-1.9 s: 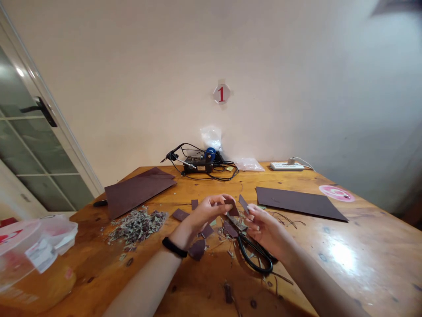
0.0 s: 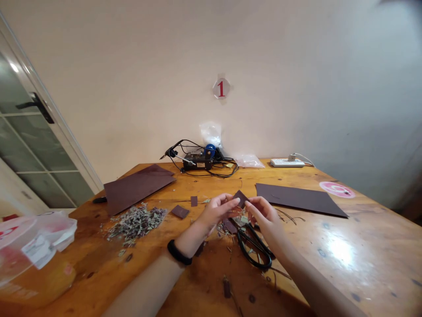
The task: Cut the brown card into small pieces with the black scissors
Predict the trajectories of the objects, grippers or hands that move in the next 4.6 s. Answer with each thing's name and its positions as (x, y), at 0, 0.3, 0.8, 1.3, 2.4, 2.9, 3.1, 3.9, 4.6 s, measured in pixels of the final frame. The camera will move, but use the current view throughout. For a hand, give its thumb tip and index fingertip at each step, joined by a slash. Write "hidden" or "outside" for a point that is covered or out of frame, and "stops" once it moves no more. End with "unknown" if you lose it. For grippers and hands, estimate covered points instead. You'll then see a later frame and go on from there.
small brown card square: (240, 199) (238, 199) (239, 206) (237, 218) (233, 214) (233, 218) (232, 222) (205, 205) (223, 200)
small brown card square: (240, 199) (238, 199) (239, 206) (237, 218) (233, 214) (233, 218) (232, 222) (233, 214) (235, 208)
left hand: (240, 201)/(238, 202) (239, 202)/(235, 203) (238, 213)/(242, 213) (239, 225)/(237, 216) (231, 213)/(229, 215) (231, 221)/(230, 222) (233, 218)/(231, 217) (207, 209)/(207, 206) (222, 208)/(218, 204)
right hand: (245, 202)/(247, 207) (243, 205)/(246, 202) (244, 203)/(247, 195) (240, 209)/(233, 205) (241, 208)/(242, 208) (237, 219)/(234, 219) (239, 217)/(237, 220) (242, 211)/(241, 215) (245, 206)/(244, 210)

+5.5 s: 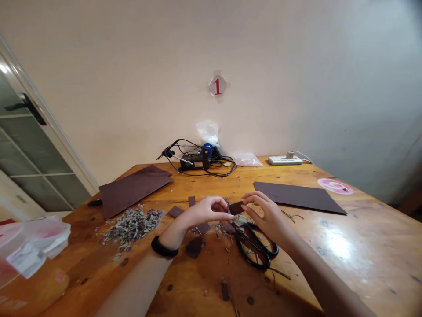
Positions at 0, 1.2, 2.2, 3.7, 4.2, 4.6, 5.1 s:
small brown card square: (234, 209) (235, 209) (237, 220) (234, 216) (237, 201) (217, 195) (192, 201)
small brown card square: (237, 208) (235, 209) (237, 220) (234, 216) (237, 201) (217, 195) (192, 201)
left hand: (233, 219)/(228, 213) (232, 215)/(229, 211) (241, 230)/(237, 220) (243, 222)/(239, 203) (232, 205)/(231, 216) (215, 194)/(210, 206) (195, 200)/(193, 203)
right hand: (244, 205)/(244, 208) (243, 206)/(242, 208) (241, 214)/(236, 213) (238, 209)/(233, 208) (244, 198)/(236, 201) (246, 197)/(238, 206) (243, 202)/(237, 211)

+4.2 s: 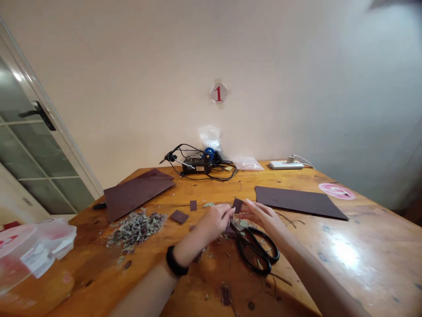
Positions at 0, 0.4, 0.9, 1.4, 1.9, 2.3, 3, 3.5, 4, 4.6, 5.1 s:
small brown card square: (237, 205) (218, 199) (193, 205) (192, 205) (190, 205) (190, 206) (191, 207) (191, 205) (215, 204) (231, 217) (177, 215)
small brown card square: (237, 205) (218, 199) (193, 205) (192, 205) (190, 205) (190, 206) (191, 207) (191, 205) (215, 204) (231, 217) (177, 215)
left hand: (233, 210)/(232, 220) (216, 199)/(211, 210) (197, 204)/(194, 206) unknown
right hand: (245, 202)/(237, 206) (247, 201)/(239, 210) (243, 206)/(237, 215) (240, 210)/(237, 218) (239, 210)/(236, 218) (238, 211)/(236, 219) (239, 209)/(238, 216) (240, 209)/(239, 216) (240, 210)/(238, 215) (235, 221)/(241, 234) (237, 217)/(241, 229)

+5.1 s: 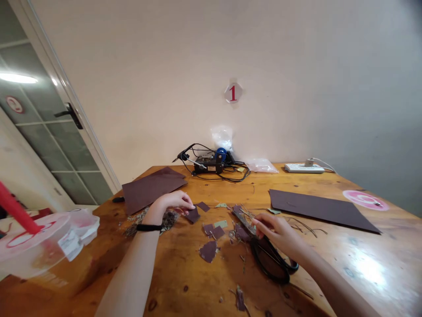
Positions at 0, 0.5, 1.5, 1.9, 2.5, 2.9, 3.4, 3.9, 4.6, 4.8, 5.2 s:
small brown card square: (191, 212) (193, 203) (234, 217) (245, 222) (246, 223) (255, 221) (253, 226) (245, 235) (245, 236) (242, 234) (242, 232)
small brown card square: (191, 212) (193, 203) (234, 217) (246, 221) (247, 223) (255, 220) (253, 226) (246, 234) (246, 234) (243, 232) (243, 230)
left hand: (197, 212)/(191, 209) (195, 202)/(193, 200) (234, 212)/(237, 206) (246, 217)/(251, 210) (251, 237)/(254, 223) (264, 234)/(261, 212) (257, 239)/(261, 218) (254, 256)/(256, 222) (252, 252)/(254, 218) (247, 241)/(252, 219) (233, 235)/(250, 220)
right hand: (253, 220)/(256, 232) (253, 219)/(257, 231) (248, 220)/(242, 224) (249, 219)/(249, 235) (250, 219)/(252, 233) (260, 217)/(251, 221) (260, 221)/(252, 223) (252, 228)/(241, 233) (248, 226)/(235, 222) (250, 225)/(235, 221) (245, 226)/(243, 230)

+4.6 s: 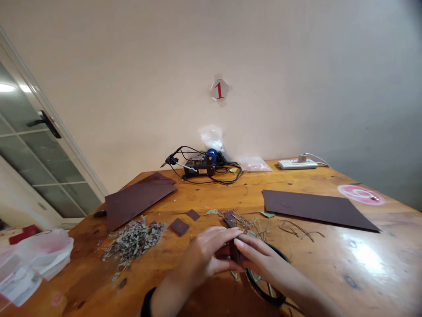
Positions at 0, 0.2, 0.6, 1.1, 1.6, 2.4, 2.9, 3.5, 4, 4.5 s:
small brown card square: (235, 251) (231, 249) (233, 244) (235, 232) (182, 212) (182, 225) (179, 227) (178, 227) (173, 259) (174, 259)
small brown card square: (235, 251) (231, 249) (233, 244) (235, 232) (183, 212) (182, 225) (179, 226) (178, 227) hidden hidden
left hand: (242, 273)/(243, 232) (237, 259)/(241, 233) (223, 250)/(240, 232) (233, 237)/(229, 226) (186, 218)/(181, 216) (183, 227)/(178, 228) (183, 231)/(178, 235) (182, 232)/(175, 237) (168, 258)/(167, 259) (172, 230)/(169, 231)
right hand: (237, 242)/(223, 236) (238, 240)/(223, 235) (235, 241)/(233, 244) (240, 230)/(244, 238) (241, 228)/(244, 239) (239, 230)/(243, 243) (240, 231)/(242, 243) (239, 232)/(242, 245) (239, 233)/(243, 246) (243, 234)/(246, 246)

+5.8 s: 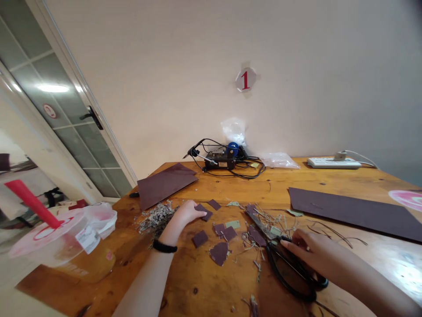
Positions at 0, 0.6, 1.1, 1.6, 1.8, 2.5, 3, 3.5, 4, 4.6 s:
small brown card square: (200, 209) (219, 206) (255, 247) (262, 242) (257, 232) (257, 234) (252, 232) (260, 223) hidden hidden
brown square with green back: (206, 214) (220, 208) (256, 247) (264, 242) (259, 232) (260, 234) (257, 230) (261, 222) (264, 218) (265, 220)
left hand: (206, 214)/(199, 216) (224, 209)/(218, 205) (254, 252)/(257, 244) (271, 260)/(271, 226) (265, 252)/(266, 226) (268, 254)/(267, 227) (262, 244)/(267, 220) (260, 232)/(260, 221) (250, 222)/(256, 219) (249, 225)/(263, 227)
right hand: (284, 242)/(296, 254) (279, 220)/(280, 222) (259, 237)/(245, 219) (264, 229)/(251, 228) (264, 232)/(253, 224) (264, 236)/(254, 222) (265, 230)/(257, 213) (272, 222)/(267, 220) (270, 227)/(265, 207) (273, 218)/(266, 204)

